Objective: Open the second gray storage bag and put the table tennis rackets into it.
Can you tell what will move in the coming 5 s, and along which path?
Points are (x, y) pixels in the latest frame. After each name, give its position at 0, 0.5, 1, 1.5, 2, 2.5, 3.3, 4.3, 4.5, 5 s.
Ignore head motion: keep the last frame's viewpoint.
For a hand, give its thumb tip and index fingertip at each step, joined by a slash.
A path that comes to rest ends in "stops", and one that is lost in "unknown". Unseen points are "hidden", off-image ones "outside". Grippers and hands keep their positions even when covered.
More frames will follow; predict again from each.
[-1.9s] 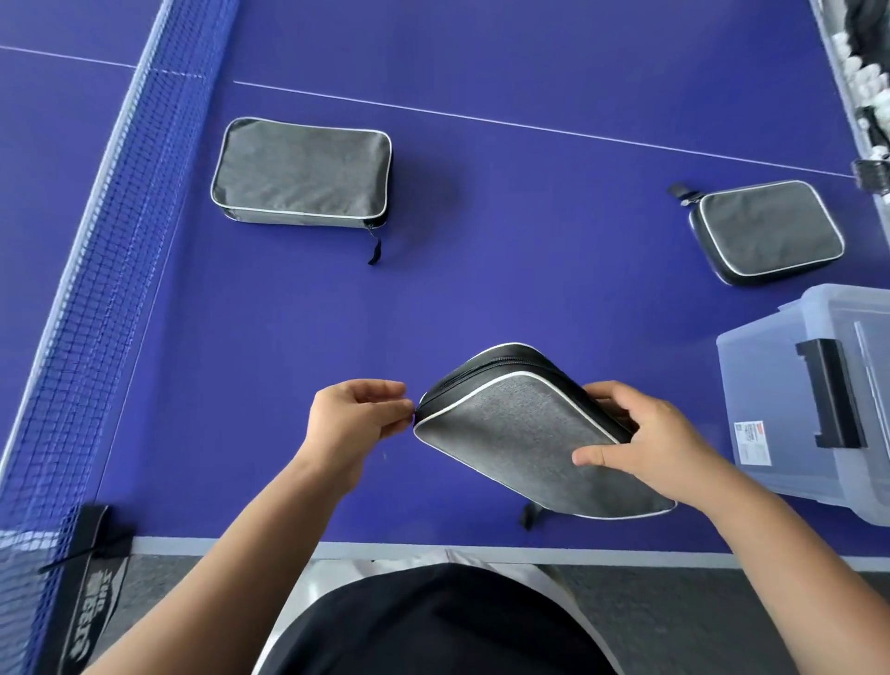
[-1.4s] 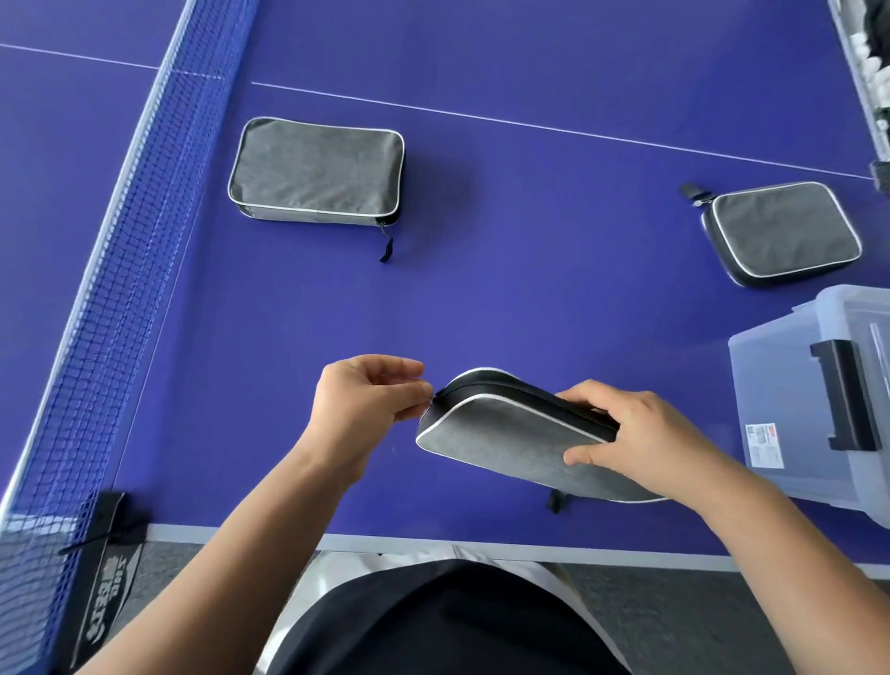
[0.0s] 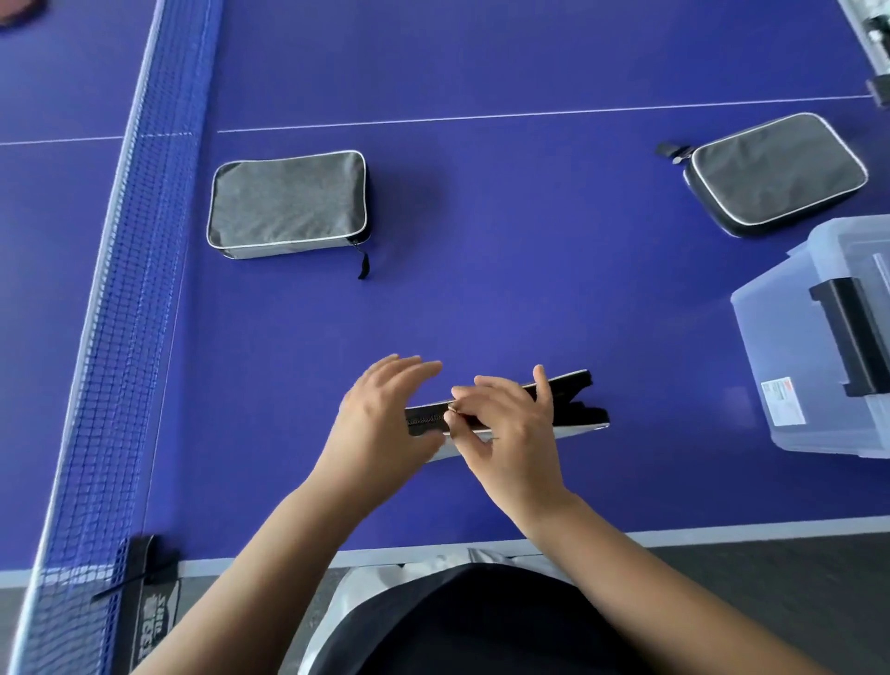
gray zippered racket bag with white piping: (501, 411) (503, 414) (554, 398) (534, 396) (504, 405) (498, 408) (494, 408) (498, 390) (473, 391) (346, 374)
left hand: (440, 431)/(436, 367) (455, 430)/(451, 395) (521, 429)/(509, 393) (523, 416)/(514, 394) (478, 422)/(470, 402) (527, 438)/(491, 386) (502, 443)/(473, 387) (435, 448)/(375, 449) (426, 456)/(398, 465) (286, 407)/(261, 398)
right hand: (454, 407)/(455, 411) (581, 387)/(579, 385) (653, 351)/(652, 357) (571, 383)/(572, 383) (557, 383)/(558, 388) (521, 403)/(516, 403) (584, 382)/(586, 392) (523, 382)/(534, 353) (513, 358)/(522, 344) (400, 355)/(404, 333)

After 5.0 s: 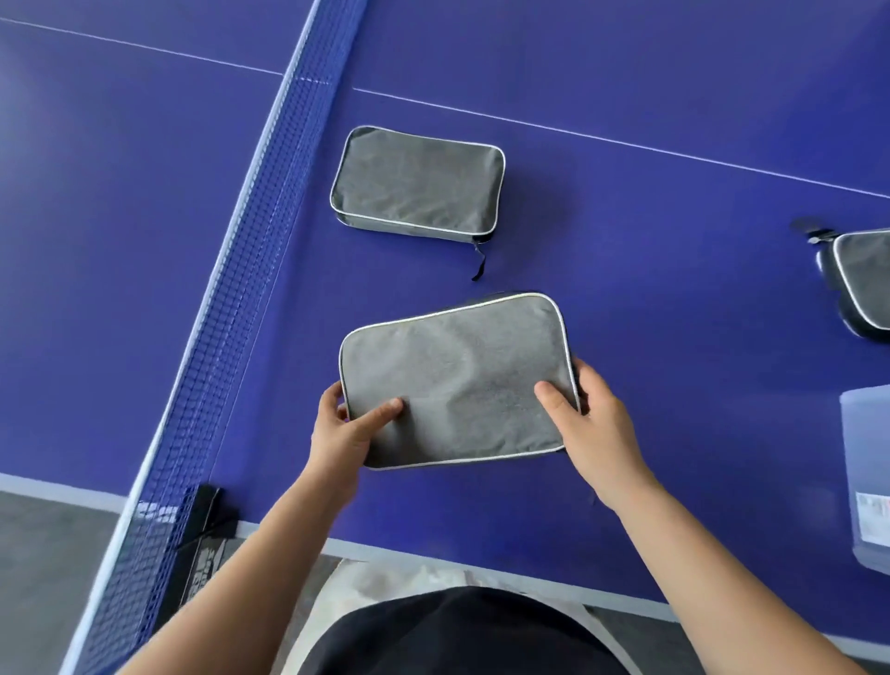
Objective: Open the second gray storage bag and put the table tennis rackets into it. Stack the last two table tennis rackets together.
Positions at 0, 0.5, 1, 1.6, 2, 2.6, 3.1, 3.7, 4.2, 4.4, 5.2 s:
gray zippered racket bag with white piping: (456, 380) (405, 330) (404, 283) (400, 275) (396, 267) (396, 267) (396, 267) hidden hidden hidden hidden
left hand: (403, 402)/(363, 381) (354, 322)/(327, 308) (353, 268)/(326, 258) (349, 292)/(305, 266) (357, 427)/(311, 387) outside outside outside outside outside outside
right hand: (542, 384)/(545, 361) (453, 325)/(477, 309) (439, 279)/(488, 272) (436, 303)/(486, 284) (442, 429)/(478, 396) outside outside outside outside outside outside

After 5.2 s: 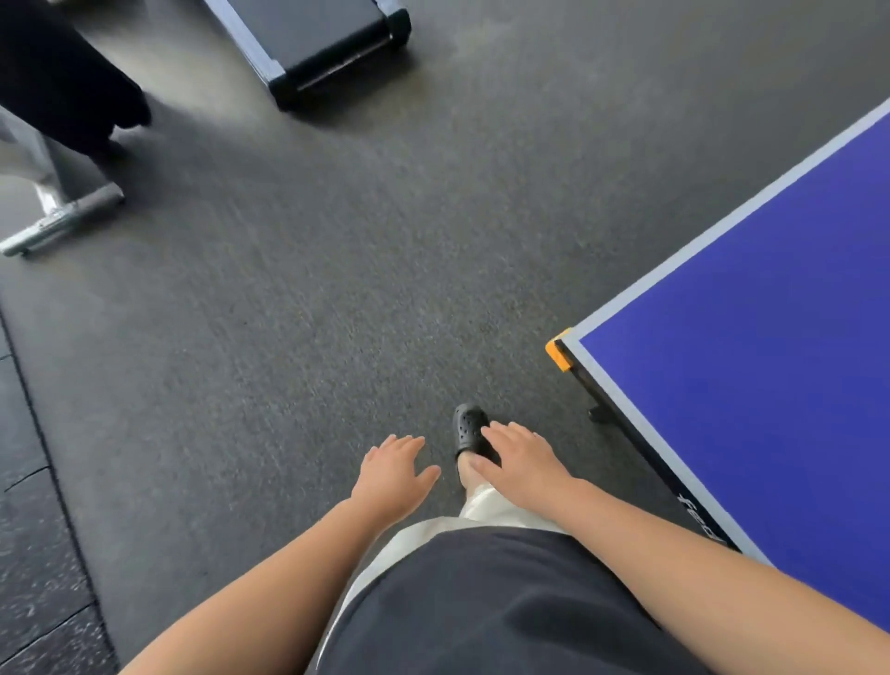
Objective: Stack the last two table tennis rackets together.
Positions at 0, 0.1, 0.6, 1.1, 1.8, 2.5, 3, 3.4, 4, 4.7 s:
left hand: (437, 465)/(420, 435) (433, 413)/(418, 386) (455, 223)/(452, 217) (521, 112)/(529, 108) (740, 20)/(746, 23) outside outside outside outside outside
right hand: (475, 455)/(487, 430) (470, 402)/(483, 379) (489, 231)/(507, 231) (558, 112)/(577, 129) (764, 40)/(772, 71) outside outside outside outside outside

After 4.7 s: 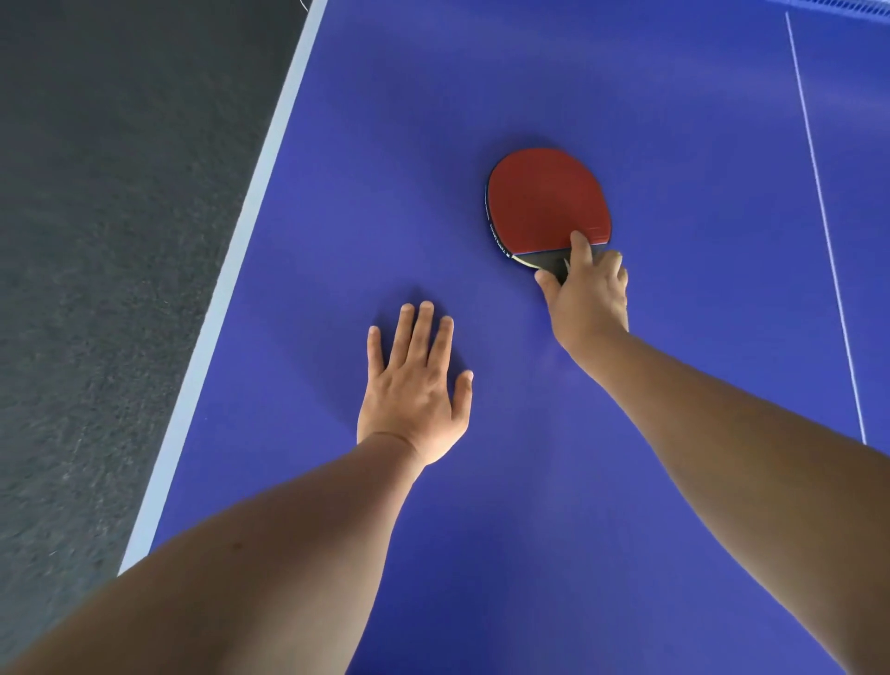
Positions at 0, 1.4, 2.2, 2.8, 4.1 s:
red table tennis racket with short handle: (549, 213) outside outside outside outside
left hand: (462, 370)/(439, 318) outside outside outside outside
right hand: (542, 272)/(578, 235) outside outside outside outside

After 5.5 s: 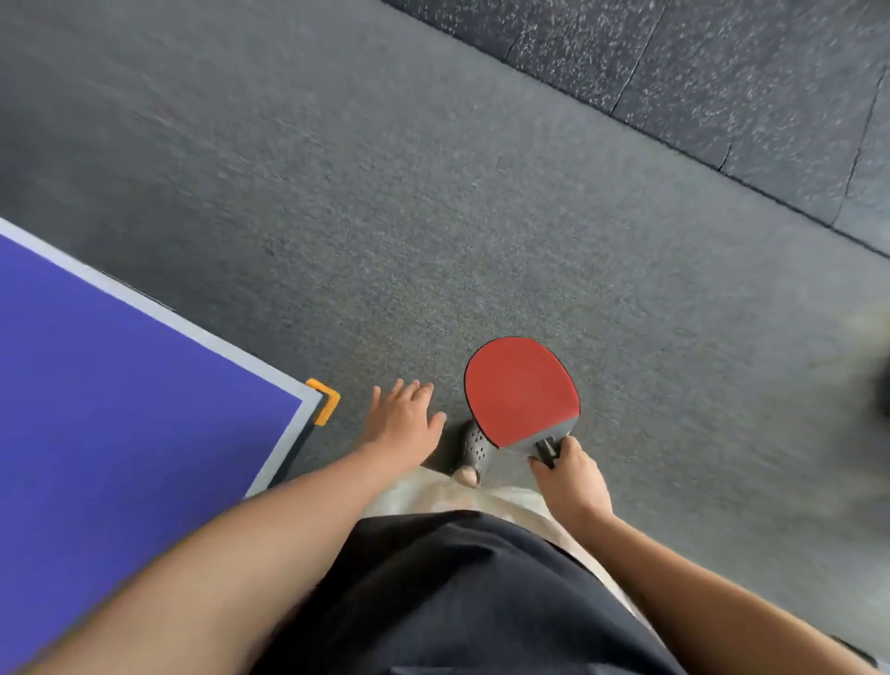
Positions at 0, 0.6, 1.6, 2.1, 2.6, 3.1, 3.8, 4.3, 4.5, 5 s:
red table tennis racket with short handle: (523, 397) (425, 143) outside outside outside outside outside outside outside outside
red table tennis racket with long handle: (521, 401) (427, 151) outside outside outside outside outside outside outside outside
left hand: (441, 408)/(427, 379) (356, 184)/(324, 169) outside outside outside outside outside outside outside outside
right hand: (538, 457)/(552, 458) (456, 165)/(467, 159) outside outside outside outside outside outside outside outside

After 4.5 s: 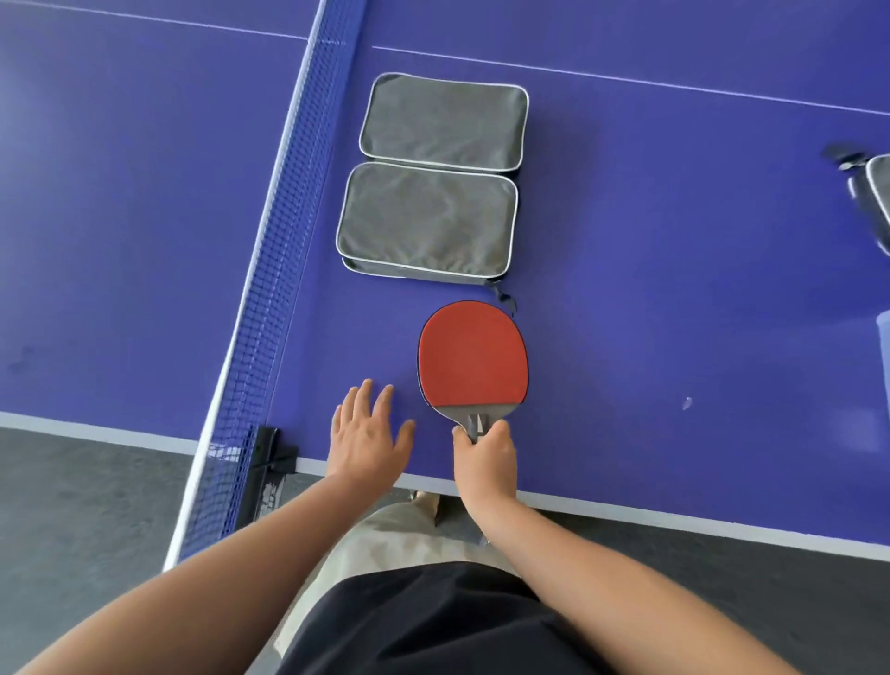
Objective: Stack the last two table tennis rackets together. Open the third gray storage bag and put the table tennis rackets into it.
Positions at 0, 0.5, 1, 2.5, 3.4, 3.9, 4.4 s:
gray racket bag with white piping and black sides: (876, 198) (876, 198) (876, 198) (876, 198) (846, 241) (829, 249) (828, 251)
red table tennis racket with short handle: (473, 365) (462, 358) (452, 350) stops
red table tennis racket with long handle: (471, 369) (461, 362) (451, 357) stops
left hand: (408, 416)/(384, 382) (385, 396)/(364, 363) (436, 372)/(419, 339) outside (866, 270)/(841, 257) (851, 255)/(808, 235) (851, 257)/(833, 242)
right hand: (463, 424)/(481, 435) (439, 412)/(471, 418) (466, 421)/(504, 406) outside outside outside outside

